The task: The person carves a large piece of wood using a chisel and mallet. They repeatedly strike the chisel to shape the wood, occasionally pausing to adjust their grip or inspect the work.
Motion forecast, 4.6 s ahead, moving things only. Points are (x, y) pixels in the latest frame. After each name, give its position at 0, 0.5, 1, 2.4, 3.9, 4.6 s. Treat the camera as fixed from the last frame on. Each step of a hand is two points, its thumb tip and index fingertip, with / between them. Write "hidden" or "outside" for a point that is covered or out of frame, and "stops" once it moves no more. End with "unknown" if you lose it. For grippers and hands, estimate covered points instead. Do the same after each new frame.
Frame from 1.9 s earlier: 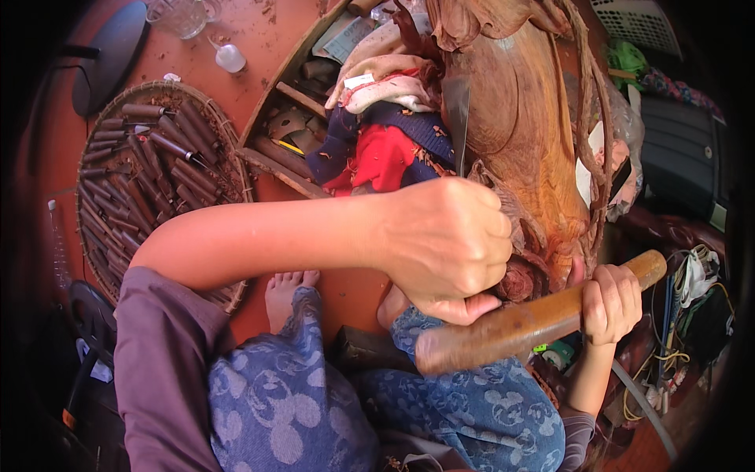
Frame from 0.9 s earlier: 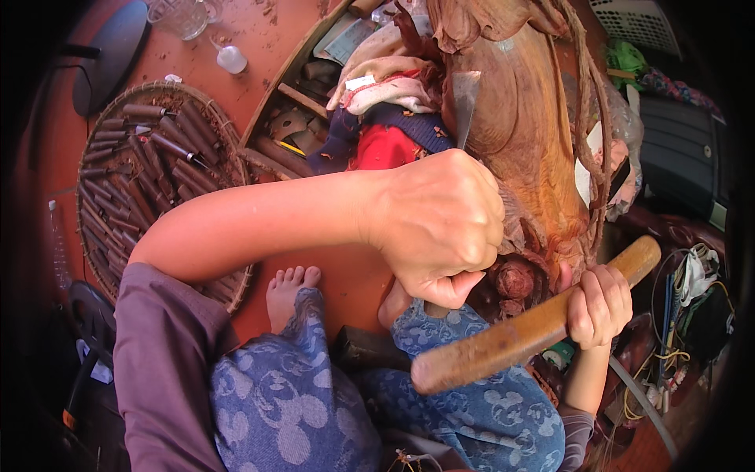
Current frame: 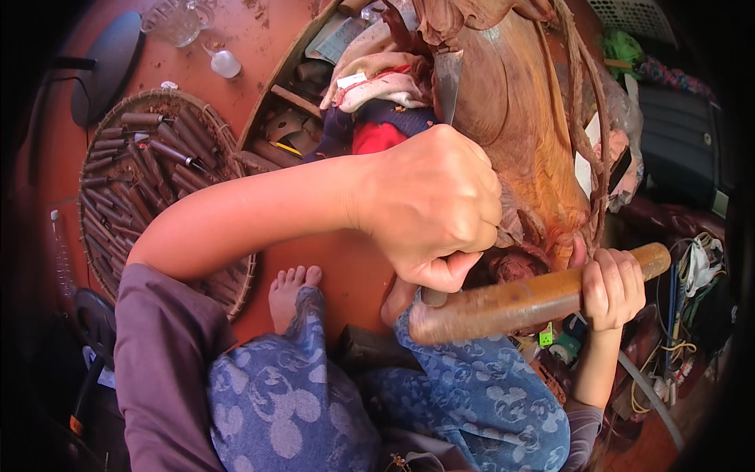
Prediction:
long wooden mallet: (540, 300) (546, 307) (534, 316) (534, 315) (540, 311) (561, 297)
wide-bladed chisel with dark handle: (446, 118) (467, 303) (454, 147) (443, 129) (443, 110) (447, 104)
left hand: (453, 250)/(442, 230) (488, 249)/(471, 234) (470, 269)/(458, 251) (455, 259)/(443, 239) (456, 248)/(452, 225) (476, 239)/(473, 220)
right hand: (579, 242)/(591, 264) (590, 240)/(603, 260) (567, 250)/(581, 273) (577, 245)/(590, 270) (587, 245)/(598, 266) (607, 234)/(619, 255)

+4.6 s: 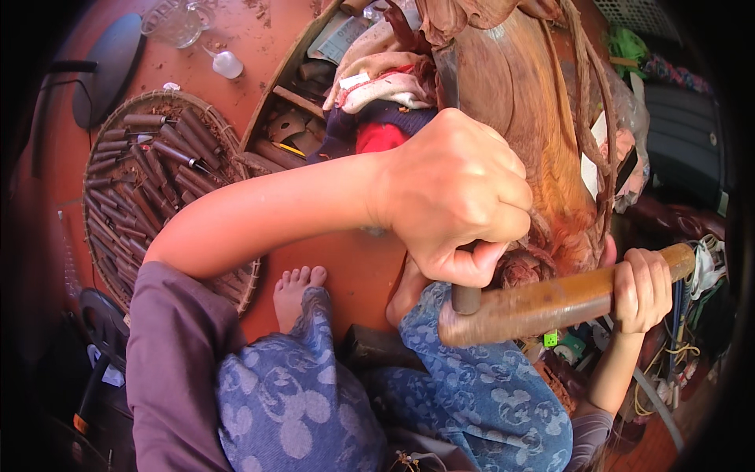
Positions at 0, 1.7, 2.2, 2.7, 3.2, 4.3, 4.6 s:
long wooden mallet: (566, 301) (578, 328) (572, 321) (582, 319) (569, 321) (505, 369) (493, 348)
wide-bladed chisel with dark handle: (451, 104) (470, 108) (471, 102) (500, 301) (448, 145) (335, 253) (206, 198)
left hand: (481, 242)/(478, 224) (515, 254)/(499, 233) (518, 253)/(502, 232) (518, 237)/(504, 220) (527, 304)/(483, 253) (403, 294)/(377, 268) (218, 207)/(208, 203)
right hand: (613, 237)/(626, 259) (609, 245)/(625, 268) (604, 241)/(620, 261) (617, 235)/(632, 252) (605, 241)/(628, 260) (537, 331)/(552, 340) (504, 374)/(522, 350)

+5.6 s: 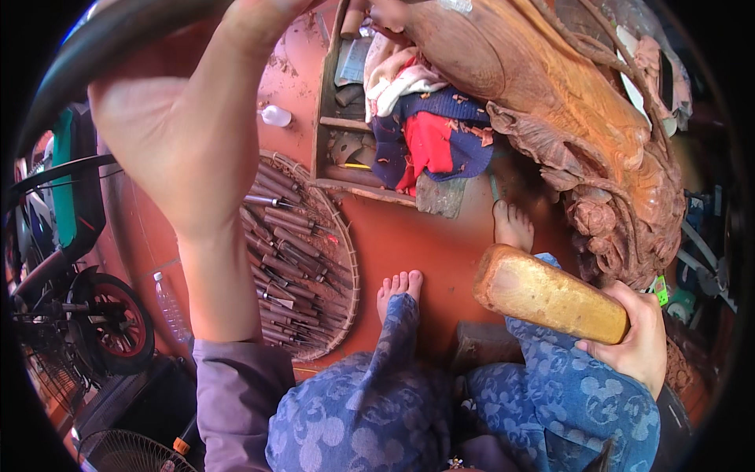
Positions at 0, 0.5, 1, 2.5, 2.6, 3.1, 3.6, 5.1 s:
wide-bladed chisel with dark handle: (153, 18) (176, 27) (196, 37) hidden hidden hidden hidden hidden
left hand: outside outside (372, 8)/outside (125, 208)/(129, 216) (74, 181)/(77, 197) (36, 165)/(39, 185) (25, 194)/(30, 189) outside
right hand: (584, 345)/(597, 310) (583, 345)/(596, 308) (585, 345)/(597, 308) (562, 293)/(563, 276) (566, 302)/(567, 285) (499, 248)/(503, 235) (483, 219)/(491, 207) (590, 402)/(672, 369)

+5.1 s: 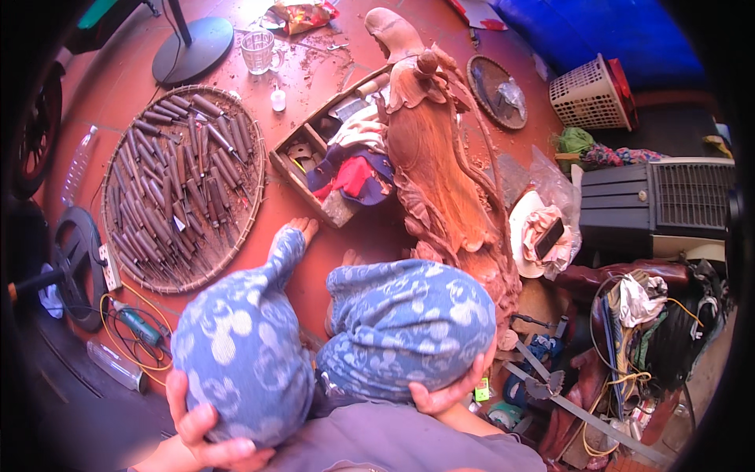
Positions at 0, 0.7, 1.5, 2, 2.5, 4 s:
black mesh pouch: hidden hidden hidden (353, 443) (353, 443) outside
left hand: (264, 453)/(251, 445) (277, 411)/(255, 371) unknown
right hand: (404, 385)/(480, 355) (429, 369)/(465, 334) unknown

